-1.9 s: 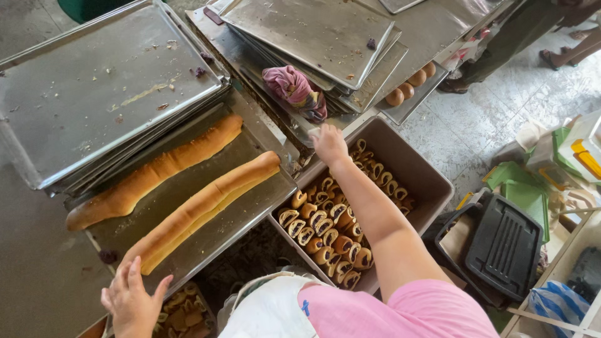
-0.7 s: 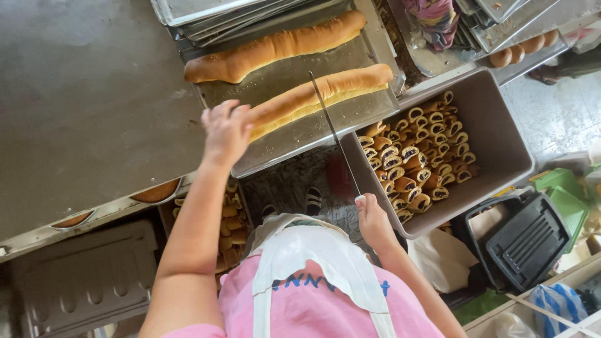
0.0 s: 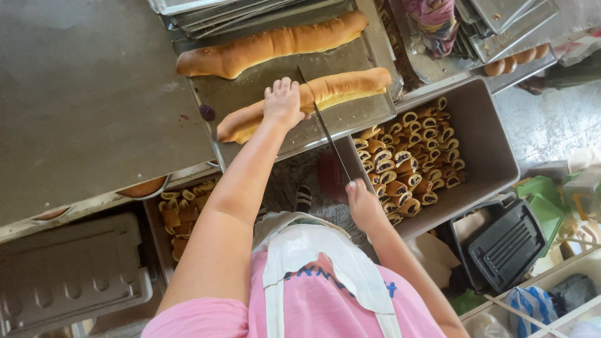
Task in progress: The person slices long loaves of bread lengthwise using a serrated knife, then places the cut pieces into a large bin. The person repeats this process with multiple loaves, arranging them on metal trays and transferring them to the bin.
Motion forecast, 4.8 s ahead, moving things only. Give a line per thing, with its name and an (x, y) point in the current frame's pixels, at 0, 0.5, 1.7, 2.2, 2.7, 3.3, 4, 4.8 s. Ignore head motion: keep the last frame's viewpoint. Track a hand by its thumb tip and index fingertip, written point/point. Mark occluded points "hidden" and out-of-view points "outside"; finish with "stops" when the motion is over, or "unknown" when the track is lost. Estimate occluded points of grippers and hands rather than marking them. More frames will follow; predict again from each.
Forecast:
serrated knife with white handle: (329, 136) (327, 159) (286, 168) (302, 186) (367, 167) (358, 129) (350, 147) (370, 114)
long filled bread loaf: (303, 98) (311, 101) (296, 101) (315, 105) (305, 108) (305, 108) (292, 101) (299, 98)
left hand: (308, 119)/(296, 87) (284, 135)/(271, 99) (249, 128)/(233, 101) (264, 145)/(252, 114) (265, 154)/(249, 116) (301, 123)/(290, 95) (326, 109)/(319, 79) (351, 104)/(348, 77)
right hand: (352, 186)/(354, 187) (358, 222)/(360, 215) (319, 228)/(323, 223) (335, 244)/(342, 243) (388, 233)/(388, 230) (381, 190)/(381, 187) (371, 199)/(373, 196) (383, 162)/(386, 166)

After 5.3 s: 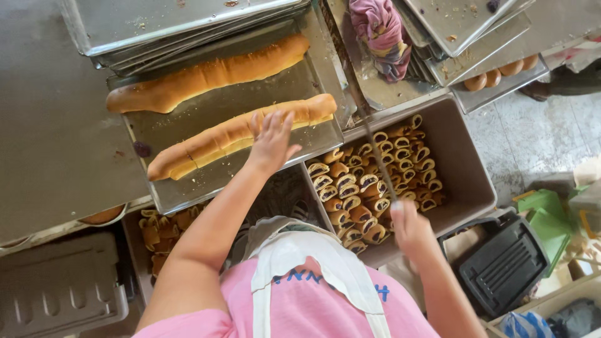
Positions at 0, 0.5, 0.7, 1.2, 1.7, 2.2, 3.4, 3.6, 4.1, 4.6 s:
serrated knife with white handle: (373, 143) (369, 61) stops
long filled bread loaf: (239, 131) (239, 131) (245, 129) (232, 131) (220, 148) (220, 148) (182, 148) (165, 156) (195, 156) (415, 174)
cut bread roll pieces: hidden hidden hidden hidden (355, 149) (367, 161) hidden hidden hidden hidden
cut bread roll pieces: hidden hidden hidden (298, 116) (391, 156) (381, 168) hidden hidden hidden hidden
cut bread roll pieces: hidden hidden hidden hidden hidden hidden (227, 133) (220, 111) (226, 152) (431, 196)
left hand: (298, 148)/(290, 114) (271, 157)/(261, 131) (285, 142)/(275, 103) (285, 144)/(283, 110) (349, 170)/(357, 130) (359, 166)/(377, 152) (179, 183)/(151, 149) (176, 183)/(151, 152) (189, 182)/(175, 157) (406, 181)/(400, 175)
right hand: (398, 211)/(399, 213) (372, 94)/(381, 64) (333, 127)/(321, 93) (305, 135)/(287, 96) (385, 171)/(398, 143) (367, 185)/(373, 166) (243, 145)/(223, 111) (229, 132)/(214, 101) (232, 173)/(209, 133) (425, 212)/(444, 186)

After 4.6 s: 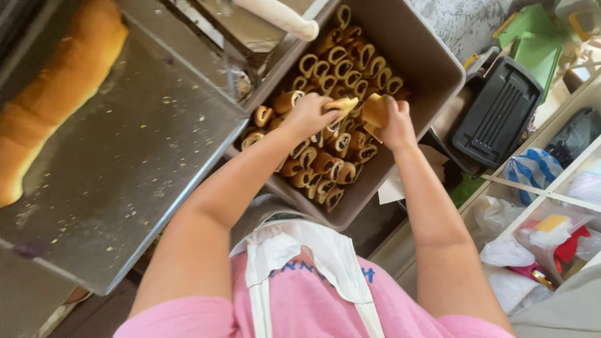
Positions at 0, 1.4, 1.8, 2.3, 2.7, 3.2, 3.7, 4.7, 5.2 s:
serrated knife with white handle: (268, 9) (268, 9) (268, 9) (268, 9) outside (200, 122) (205, 137) (187, 147) (160, 135)
long uneven filled bread loaf: (54, 99) (28, 110) (36, 121) (54, 157) (58, 153) (52, 156) (52, 156) (56, 143) (62, 142)
left hand: (337, 116)/(330, 108) (13, 200)/outside outside (38, 225)/outside (52, 225)/outside (36, 258)/outside (90, 171)/(21, 148) (82, 186)/(16, 162) (82, 178)/(33, 163)
right hand: (374, 133)/(386, 96) (93, 88)/(20, 46) (112, 79)/(52, 49) (152, 64)/(125, 5) (229, 20)/outside (226, 219)/(237, 213) (224, 247)/(232, 234) (214, 249)/(220, 230) (175, 223)/(187, 207)

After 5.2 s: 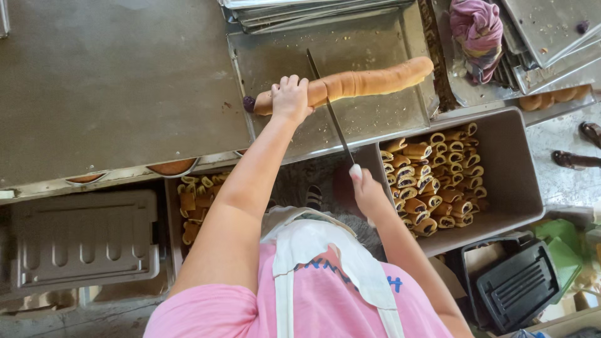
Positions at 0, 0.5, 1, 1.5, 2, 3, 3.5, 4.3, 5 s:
serrated knife with white handle: (338, 127) (337, 152) (310, 135) (352, 185) (402, 122) (392, 159) (435, 123) (455, 163) (471, 75)
long uneven filled bread loaf: (343, 85) (349, 87) (341, 85) (347, 84) (350, 89) (338, 88) (358, 84) (367, 88) (380, 79)
left hand: (312, 112)/(306, 84) (289, 109)/(282, 86) (292, 117)/(286, 88) (290, 116)/(285, 90) (305, 123)/(289, 76) (361, 105)/(357, 76) (390, 108)/(382, 71) (393, 107)/(389, 80) (391, 110)/(388, 83)
right hand: (356, 175)/(358, 174) (363, 221)/(365, 211) (337, 188)/(340, 187) (387, 253)/(382, 250) (404, 185)/(407, 182) (404, 223)/(405, 220) (446, 184)/(445, 182) (476, 221)/(468, 222) (433, 95)/(426, 64)

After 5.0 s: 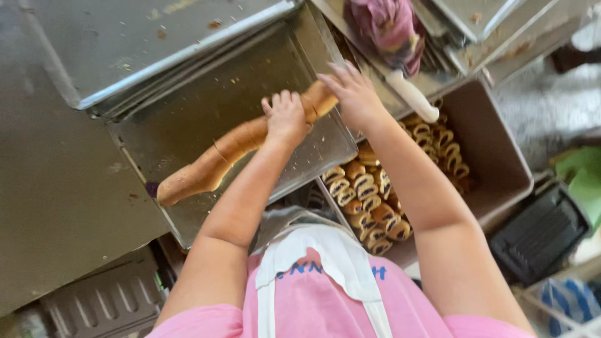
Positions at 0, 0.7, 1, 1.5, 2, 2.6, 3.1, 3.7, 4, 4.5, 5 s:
long uneven filled bread loaf: (249, 136) (236, 166) (236, 166) (236, 166) (236, 166) (236, 166) (203, 168) (198, 193) stops
cut bread roll pieces: hidden (419, 171) (401, 184) hidden hidden hidden hidden hidden hidden hidden hidden
cut bread roll pieces: (321, 97) (426, 185) (409, 192) hidden hidden hidden hidden hidden hidden hidden hidden
cut bread roll pieces: hidden hidden hidden hidden hidden hidden hidden (375, 179) (419, 158) hidden hidden
cut bread roll pieces: hidden hidden hidden hidden hidden hidden (255, 138) (421, 161) (420, 170) hidden hidden
left hand: (310, 131)/(296, 102) (414, 186)/(430, 149) (393, 183)/(412, 174) (402, 184)/(404, 181) (398, 183)/(408, 179) (405, 192)/(419, 174) (246, 163)/(230, 116) (363, 198)/(383, 163) (415, 164)/(432, 152) (395, 175)/(405, 160) (301, 222)/(312, 209)
right hand: (348, 106)/(325, 76) (418, 200)/(437, 180) (395, 207)/(409, 190) (397, 212)/(408, 190) (384, 220)/(397, 199) (415, 188)/(421, 181) (273, 154)/(252, 115) (411, 172)/(434, 157) (398, 177)/(412, 161) (389, 190)/(405, 169) (332, 177)/(335, 164)

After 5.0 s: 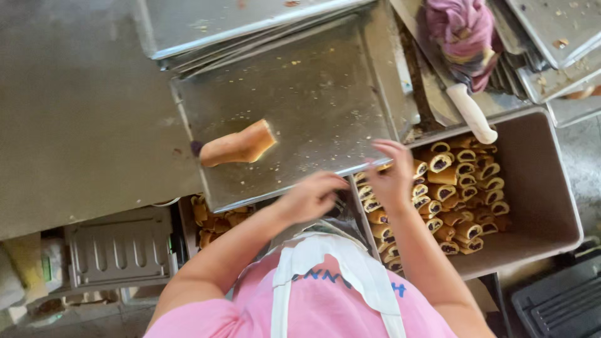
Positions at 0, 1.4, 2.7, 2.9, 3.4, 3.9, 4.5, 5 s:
long uneven filled bread loaf: (239, 146) (503, 206) hidden hidden hidden hidden hidden hidden
metal baking tray: (282, 113) (282, 113) (265, 113) (266, 117) (276, 146) (222, 143) (245, 45) outside
left hand: (330, 198)/(344, 187) (494, 209)/(496, 202) (174, 166)/(173, 168) (182, 174)/(183, 181) (173, 193)/(187, 189) (103, 215)/(125, 218) (77, 140)/(75, 142) outside/(152, 12)
right hand: (371, 159)/(378, 145) (487, 237)/(494, 228) (421, 154)/(420, 142) (404, 140)/(406, 129) (419, 177)/(415, 161) (397, 119)/(387, 110) outside outside

